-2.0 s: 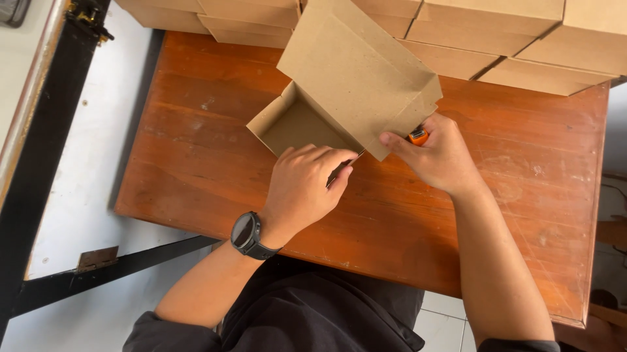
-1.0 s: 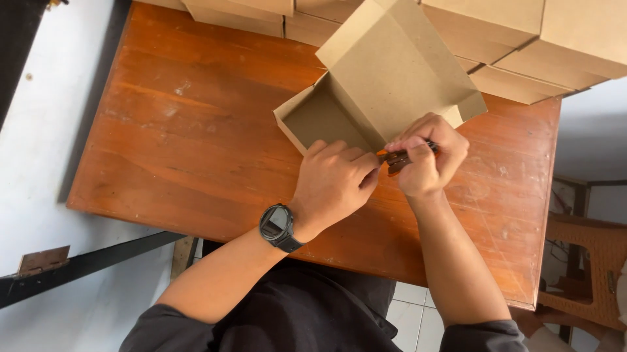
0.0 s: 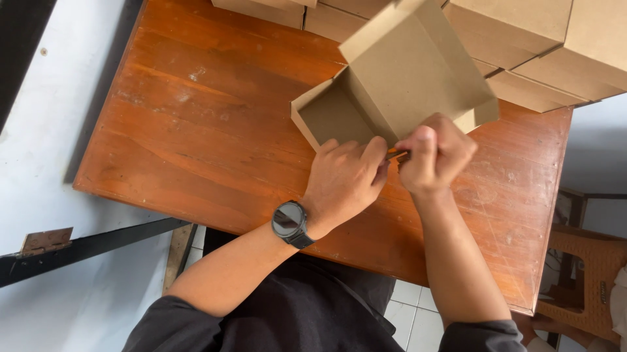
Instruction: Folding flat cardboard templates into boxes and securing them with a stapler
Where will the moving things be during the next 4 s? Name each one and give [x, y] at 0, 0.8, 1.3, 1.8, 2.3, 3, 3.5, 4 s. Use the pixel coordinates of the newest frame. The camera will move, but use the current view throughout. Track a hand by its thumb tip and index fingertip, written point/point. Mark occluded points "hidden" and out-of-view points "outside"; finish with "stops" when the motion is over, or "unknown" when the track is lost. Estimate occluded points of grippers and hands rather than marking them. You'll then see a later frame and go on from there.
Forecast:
brown cardboard box with lid: [390, 90] [384, 98] [398, 78] [397, 76] [397, 79] [405, 137] [403, 113] [393, 103]
orange and white stapler: [402, 154] [506, 102] [494, 55] [512, 65] [507, 62] [447, 69] [474, 56] [494, 39]
left hand: [377, 159]/[377, 167] outside outside [353, 15]/outside [345, 45]/[368, 14] [421, 95]/[418, 50] [412, 55]/[406, 29] [393, 43]/[388, 15]
right hand: [423, 125]/[406, 152] [457, 80]/[471, 95] [458, 48]/[497, 33] [486, 46]/[490, 58] [461, 64]/[483, 52] [430, 68]/[418, 63] [491, 68]/[513, 20] [535, 6]/[530, 35]

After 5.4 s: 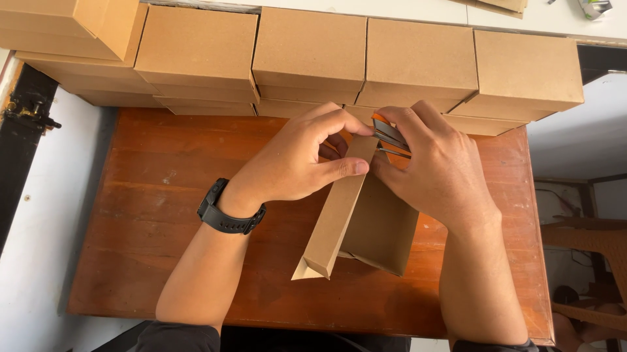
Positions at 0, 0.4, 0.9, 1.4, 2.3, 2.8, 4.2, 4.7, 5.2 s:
brown cardboard box with lid: [361, 210] [366, 210] [367, 211] [347, 179] [352, 152] [359, 145] [350, 141] [359, 142] [352, 146]
orange and white stapler: [391, 136] [391, 139] [385, 144] [401, 214] [385, 178] [392, 180] [356, 204] [361, 206] [379, 209]
left hand: [367, 168]/[369, 141] [372, 165]/[365, 138] [373, 172]/[362, 137] [335, 131]/[324, 110] [334, 190]/[325, 179] [341, 188]/[336, 179] [346, 193]/[338, 190] [343, 214]/[340, 188] [323, 191]/[322, 181]
right hand: [384, 157]/[382, 120] [397, 139]/[386, 122] [400, 144]/[384, 135] [362, 256]/[357, 198] [385, 204]/[364, 161] [378, 207]/[377, 163] [332, 214]/[377, 212] [338, 212]/[378, 211] [362, 231]/[382, 209]

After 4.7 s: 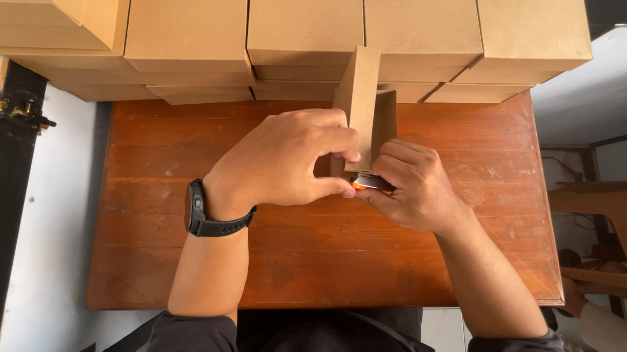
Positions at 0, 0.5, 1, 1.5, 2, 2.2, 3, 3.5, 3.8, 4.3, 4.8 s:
brown cardboard box with lid: [364, 115] [355, 122] [313, 154] [311, 155] [320, 170] [323, 170] [312, 162] [304, 155] [303, 157] [308, 155] [309, 115]
orange and white stapler: [370, 182] [387, 184] [413, 122] [393, 131] [395, 182] [398, 180] [392, 182] [381, 182] [392, 175] [382, 176] [388, 158]
left hand: [352, 190]/[348, 164] [331, 168]/[330, 159] [261, 101]/[260, 100] [262, 157]/[264, 145] [259, 181]/[270, 167] [255, 195]/[269, 173] [289, 207]/[273, 172] [321, 191]/[324, 169] [322, 199]/[322, 175] [284, 195]/[259, 164] [174, 190]/[177, 150]
right hand: [347, 189]/[387, 185] [372, 207]/[390, 184] [386, 155]/[391, 109] [366, 145]/[380, 123] [385, 172]/[368, 164] [385, 169]/[369, 160] [372, 188]/[371, 150] [356, 195]/[353, 182] [368, 179]/[364, 168] [360, 171]/[356, 168] [367, 144]/[365, 125]

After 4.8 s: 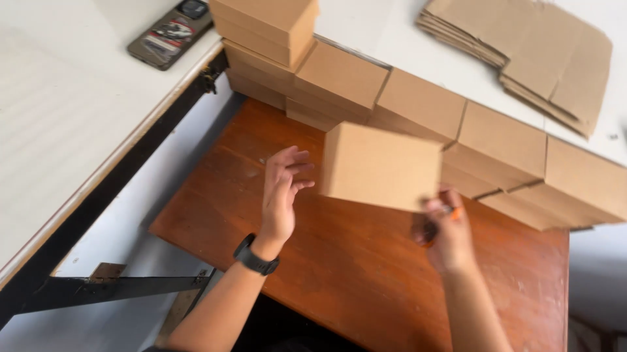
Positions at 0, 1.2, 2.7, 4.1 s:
brown cardboard box with lid: [382, 168] [329, 80] stops
orange and white stapler: [441, 220] [518, 83] outside [477, 235]
flat cardboard box template: [549, 59] [525, 67] [535, 267] [358, 238]
left hand: [287, 171]/[296, 147] [368, 185]/[373, 189] [315, 139]/[354, 157] [401, 236]/[408, 189]
right hand: [430, 202]/[430, 190] [505, 99]/[518, 76] outside [462, 236]/[482, 221]

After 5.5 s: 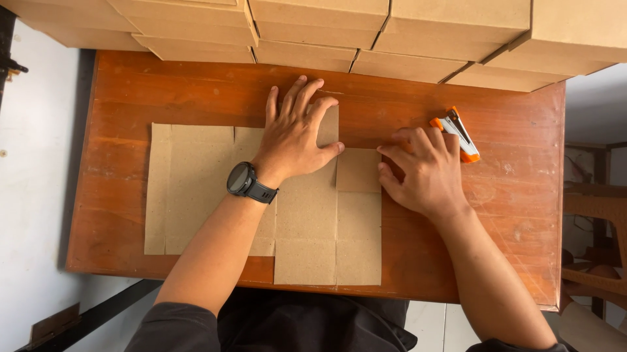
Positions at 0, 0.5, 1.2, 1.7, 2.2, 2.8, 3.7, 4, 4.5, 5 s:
flat cardboard box template: [269, 196] [276, 192] [276, 192] [270, 197] [287, 194] [296, 198] [300, 151] [312, 149] [323, 161] [311, 152]
left hand: [339, 149]/[334, 105] [339, 149]/[334, 104] [340, 148]/[333, 107] [342, 148]/[333, 106] [316, 160]/[317, 110] [313, 183]/[310, 114] [300, 112]/[296, 121] [300, 121]/[296, 144] [321, 116]/[304, 144] [315, 110]/[300, 134]
right hand: [384, 165]/[386, 155] [378, 161]/[385, 158] [352, 176]/[362, 157] [348, 178]/[353, 154] [382, 182]/[390, 163] [395, 205]/[406, 180] [394, 137]/[399, 131] [391, 124]/[395, 134] [354, 123]/[365, 133] [361, 120]/[371, 132]

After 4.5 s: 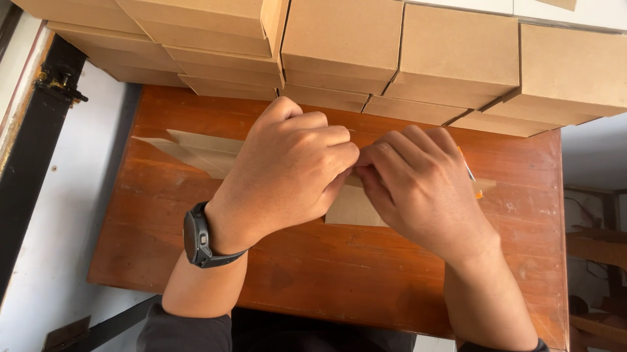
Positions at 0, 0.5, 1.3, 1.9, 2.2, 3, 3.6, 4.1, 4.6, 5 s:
flat cardboard box template: [338, 191] [327, 182] [341, 184] [350, 180] [346, 174] [350, 167] [362, 183] [355, 179] [367, 185] [366, 172]
left hand: [338, 152]/[322, 175] [333, 147]/[319, 166] [347, 146]/[334, 161] [340, 145]/[326, 163] [322, 138]/[320, 162] [307, 137]/[318, 122] [323, 151]/[336, 161] [321, 152]/[314, 174] [327, 146]/[316, 171] [317, 147]/[315, 156]
right hand: [366, 160]/[375, 169] [372, 157]/[381, 168] [387, 146]/[394, 174] [384, 150]/[386, 166] [390, 140]/[387, 166] [444, 146]/[434, 159] [390, 169]/[397, 168] [367, 159]/[372, 166] [364, 151]/[361, 167] [385, 146]/[393, 164]

